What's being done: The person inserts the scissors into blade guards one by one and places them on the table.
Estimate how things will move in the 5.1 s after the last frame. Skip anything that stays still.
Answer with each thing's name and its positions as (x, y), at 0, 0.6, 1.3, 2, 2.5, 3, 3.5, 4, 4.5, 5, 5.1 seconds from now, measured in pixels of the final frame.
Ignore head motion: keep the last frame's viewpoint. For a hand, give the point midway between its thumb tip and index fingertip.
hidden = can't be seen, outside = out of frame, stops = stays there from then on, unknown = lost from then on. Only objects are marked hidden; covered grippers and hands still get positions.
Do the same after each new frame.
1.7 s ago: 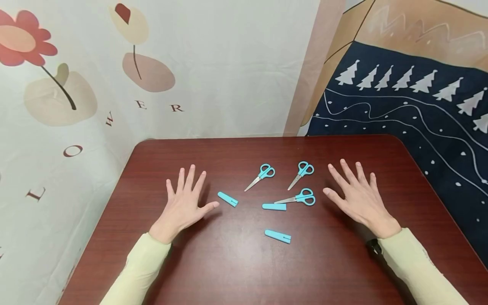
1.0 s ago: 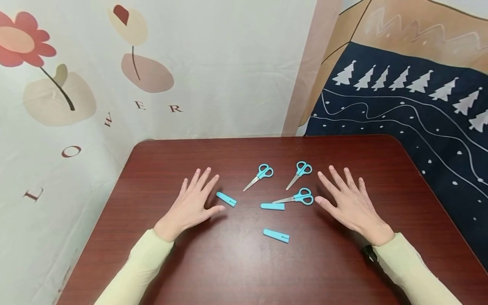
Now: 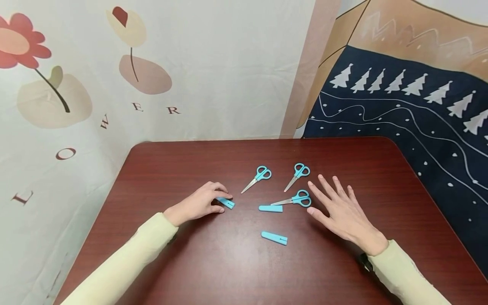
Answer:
blue blade guard: (226, 202) (223, 204) (224, 204) (224, 204) (224, 203) (226, 201) (227, 199) (230, 201) (233, 202) stops
blue-handled scissors: (294, 200) (294, 200) (294, 200) (296, 201) (300, 201) (298, 199) (290, 199) (283, 200) (277, 203) stops
left hand: (221, 206) (219, 207) (220, 207) (221, 208) (222, 207) (223, 204) (225, 203) (228, 203) (232, 204) stops

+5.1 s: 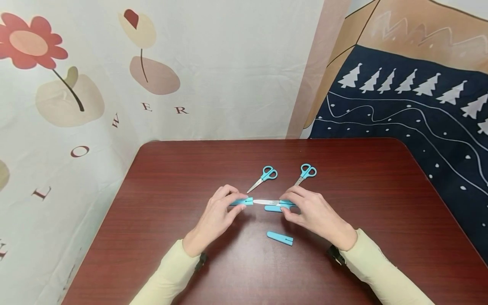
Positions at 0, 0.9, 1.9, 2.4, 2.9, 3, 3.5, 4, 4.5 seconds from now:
blue blade guard: (242, 202) (244, 203) (248, 204) (249, 205) (251, 206) stops
blue-handled scissors: (280, 203) (276, 204) (274, 205) stops
left hand: (240, 204) (242, 206) (246, 207) (249, 208) (249, 209) stops
right hand: (276, 207) (271, 208) (269, 209) (267, 210) stops

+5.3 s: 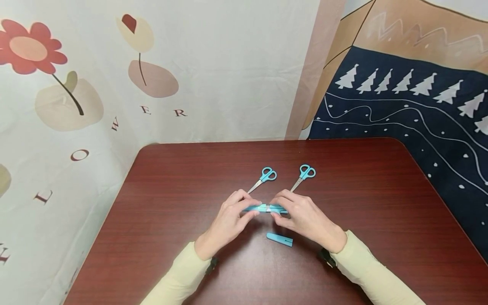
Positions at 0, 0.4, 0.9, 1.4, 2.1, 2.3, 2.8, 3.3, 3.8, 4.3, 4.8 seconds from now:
blue blade guard: (255, 208) (256, 208) (256, 209) (256, 209) (257, 210) (257, 209) (255, 212) (254, 215) (245, 209) (231, 190) (226, 180)
blue-handled scissors: (271, 208) (271, 208) (270, 209) (269, 209) (270, 209) (270, 209) (268, 212) (268, 215) (259, 207) (242, 189) (237, 180)
left hand: (254, 210) (254, 210) (255, 210) (255, 211) (256, 212) (256, 212) (256, 214) (255, 217) (244, 211) (228, 192) (223, 182)
right hand: (265, 212) (266, 211) (265, 212) (264, 212) (264, 213) (264, 213) (263, 214) (262, 217) (269, 209) (290, 204) (298, 207)

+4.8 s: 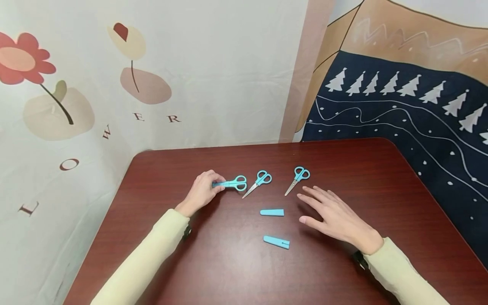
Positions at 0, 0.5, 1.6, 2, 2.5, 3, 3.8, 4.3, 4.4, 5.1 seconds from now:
blue-handled scissors: (297, 179) (297, 179) (297, 179) (297, 179) (297, 179) (296, 181) (306, 189) (312, 193) (314, 195) (325, 203)
left hand: (218, 187) (219, 183) (222, 181) (219, 187) (216, 197) (220, 202) (237, 205) (253, 211) (256, 212) (268, 212)
right hand: (293, 209) (295, 208) (292, 192) (289, 186) (287, 185) (290, 186) (302, 191) (309, 197) (311, 199) (321, 206)

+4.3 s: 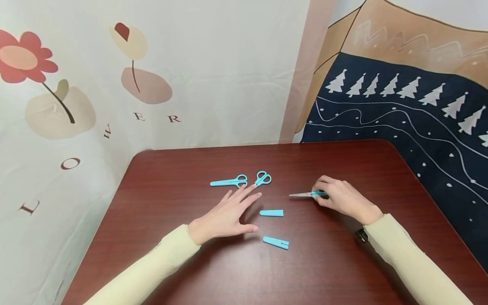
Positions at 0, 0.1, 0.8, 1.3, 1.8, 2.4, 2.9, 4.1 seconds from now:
blue-handled scissors: (312, 194) (314, 195) (324, 204) (325, 205) (325, 206) (322, 206) (315, 206) (297, 209)
blue blade guard: (271, 213) (271, 213) (271, 213) (271, 213) (273, 214) (270, 214) (267, 209) (251, 212)
left hand: (253, 211) (255, 212) (268, 212) (269, 216) (268, 217) (265, 216) (263, 212) (248, 214)
right hand: (309, 198) (311, 199) (321, 207) (322, 208) (322, 209) (319, 208) (313, 209) (293, 213)

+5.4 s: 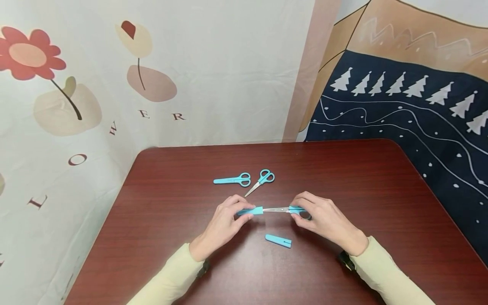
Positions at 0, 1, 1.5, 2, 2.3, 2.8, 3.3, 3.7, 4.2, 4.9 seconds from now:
blue-handled scissors: (289, 209) (285, 210) (282, 210) (279, 210) (278, 209) (276, 209) stops
right hand: (285, 213) (280, 213) (278, 213) (276, 213) (275, 213) (272, 213) stops

